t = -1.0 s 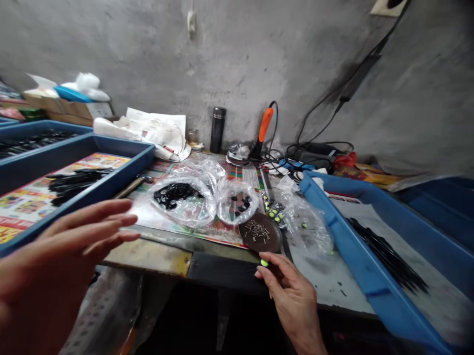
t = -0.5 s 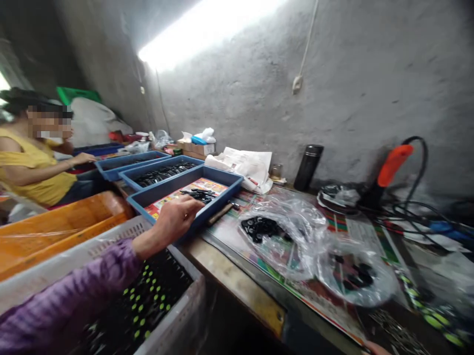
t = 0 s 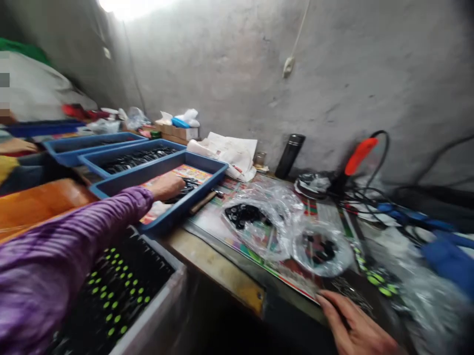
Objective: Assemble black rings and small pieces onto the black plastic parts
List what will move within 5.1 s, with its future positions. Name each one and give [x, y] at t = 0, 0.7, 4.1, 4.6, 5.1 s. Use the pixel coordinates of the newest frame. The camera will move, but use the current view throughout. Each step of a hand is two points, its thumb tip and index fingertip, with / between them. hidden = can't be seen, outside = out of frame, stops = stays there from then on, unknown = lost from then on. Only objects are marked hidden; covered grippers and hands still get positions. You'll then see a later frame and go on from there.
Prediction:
left hand: [187, 192]/[180, 192] [188, 188]/[183, 191] [319, 259]/[322, 253] [315, 259]/[323, 254] [334, 275]/[338, 274]

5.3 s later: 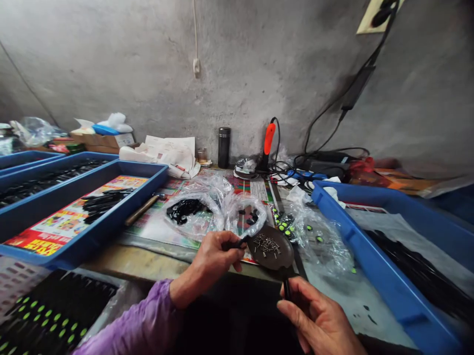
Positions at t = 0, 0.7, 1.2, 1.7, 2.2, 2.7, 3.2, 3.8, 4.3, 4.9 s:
long black plastic handle: [233, 245] [223, 282] [218, 288] [217, 291] [217, 293] [209, 288] [219, 318] [223, 322] [224, 327] [224, 318]
long flat black plastic part: [287, 290] [236, 308] [230, 314] [228, 320] [226, 326] [228, 319] [229, 323] [233, 326] [228, 345] [228, 333]
small black plastic piece: [244, 245] [227, 271] [223, 279] [222, 281] [219, 282] [213, 280] [226, 308] [229, 313] [230, 315] [230, 310]
left hand: [246, 252]/[244, 252] [233, 290]/[229, 287] [231, 298]/[225, 294] [230, 302]/[225, 299] [228, 304]/[224, 300] [218, 293]/[215, 293] [225, 322]/[227, 333] [231, 325]/[231, 338] [229, 333]/[226, 354] [230, 323]/[226, 333]
right hand: [277, 295]/[278, 302] [235, 320]/[233, 309] [225, 327]/[225, 328] [222, 333]/[222, 335] [216, 333]/[221, 348] [220, 331]/[222, 313] [221, 334]/[226, 307] [223, 341]/[230, 310] [225, 322]/[228, 332] [225, 312]/[232, 330]

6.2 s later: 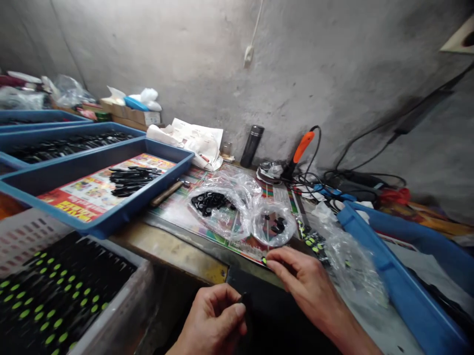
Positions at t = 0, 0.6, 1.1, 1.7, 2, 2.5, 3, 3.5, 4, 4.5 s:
long black plastic handle: [243, 300] [217, 281] [214, 284] [240, 318] [253, 329] [260, 335] [256, 344] [255, 346] [253, 341] [249, 320]
black ring with stem: hidden hidden hidden [265, 302] [272, 315] [271, 325] [262, 340] [258, 340] [255, 335] [253, 314]
left hand: [251, 301]/[241, 312] [220, 279]/[216, 291] [216, 282]/[214, 293] [250, 323]/[239, 335] [262, 334]/[250, 346] [268, 339]/[255, 350] [266, 348]/outside [265, 348]/outside [262, 344]/[248, 353] [262, 322]/[245, 330]
right hand: [267, 258]/[263, 265] [210, 212]/[207, 211] [228, 216]/[219, 213] [269, 297]/[264, 290] [278, 309]/[274, 302] [275, 313]/[274, 311] [265, 324]/[265, 328] [257, 320]/[255, 328] [255, 319]/[254, 329] [303, 282]/[296, 275]

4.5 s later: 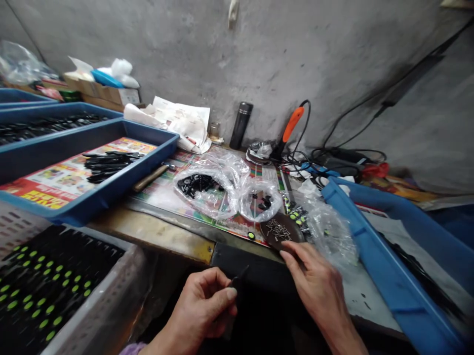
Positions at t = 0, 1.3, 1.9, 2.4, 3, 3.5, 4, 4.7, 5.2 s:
lime green round cap: [251, 236] [251, 236] [251, 236] [251, 236] [251, 236] [251, 236] [251, 236] [249, 238] [236, 284]
long black plastic handle: [233, 286] [239, 285] [236, 290] [237, 291] [240, 296] [241, 292] [231, 283] [220, 273] [230, 283]
long flat black plastic part: hidden hidden hidden hidden [247, 312] hidden hidden [223, 298] [228, 318]
black ring with stem: [236, 281] [243, 281] [240, 284] [241, 283] [243, 291] [244, 289] [234, 279] [223, 268] [233, 278]
small metal pin: hidden [259, 281] [242, 291] [242, 292] [242, 294] [245, 286] hidden hidden hidden
left hand: [243, 287]/[229, 295] [248, 285]/[234, 295] [247, 290]/[233, 302] [248, 291]/[236, 308] [249, 297]/[238, 307] [238, 300]/[245, 290] [236, 285]/[234, 291] [223, 273]/[220, 275] [233, 284]/[231, 284]
right hand: [284, 250]/[279, 245] [268, 281]/[265, 286] [251, 293]/[246, 298] [237, 284]/[239, 291] [247, 276]/[242, 277] [246, 272]/[245, 282] [262, 236]/[255, 236] [254, 237]/[251, 241] [239, 285]/[237, 288]

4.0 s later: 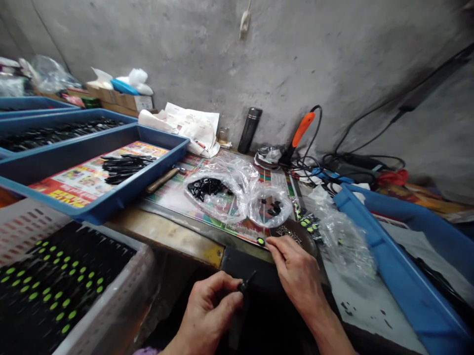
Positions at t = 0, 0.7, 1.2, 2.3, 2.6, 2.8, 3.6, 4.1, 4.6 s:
lime green round cap: [261, 241] [259, 244] [247, 291] [247, 299] [247, 299] [248, 296] [244, 290] [242, 290] [238, 287]
long black plastic handle: [241, 289] [231, 278] [241, 289] [241, 296] [242, 296] [243, 293] [239, 287] [236, 286] [233, 284]
long flat black plastic part: hidden [234, 304] [239, 324] [237, 336] [235, 338] [236, 335] [235, 330] [233, 329] [229, 328]
black ring with stem: [244, 285] [234, 273] [244, 284] [245, 293] [246, 293] [247, 289] [243, 283] [239, 282] [237, 280]
left hand: [248, 292]/[244, 298] [234, 278]/[230, 280] [245, 290]/[242, 290] [246, 299]/[241, 302] [249, 300]/[241, 302] [249, 298]/[241, 301] [244, 291]/[237, 294] [241, 285]/[236, 290] [240, 285]/[236, 293]
right hand: [273, 243]/[265, 242] [264, 243]/[262, 247] [251, 292]/[248, 295] [247, 295]/[261, 281] [247, 296]/[256, 275] [247, 293]/[256, 272] [244, 288]/[257, 269] [254, 297]/[243, 286] [247, 294]/[244, 282]

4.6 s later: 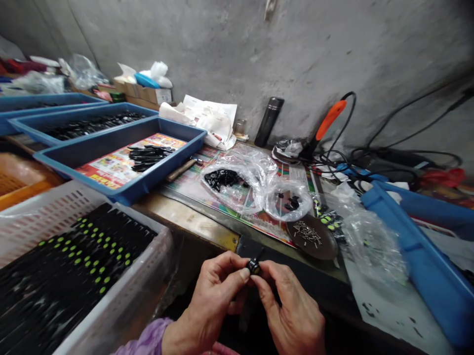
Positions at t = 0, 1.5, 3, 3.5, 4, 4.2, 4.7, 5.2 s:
right hand: [264, 277]/[260, 267] [258, 273]/[260, 264] [267, 259]/[274, 239] [259, 266]/[269, 240] [256, 268]/[265, 260] [258, 272]/[258, 272] [255, 272]/[254, 269] [253, 269]/[252, 276]

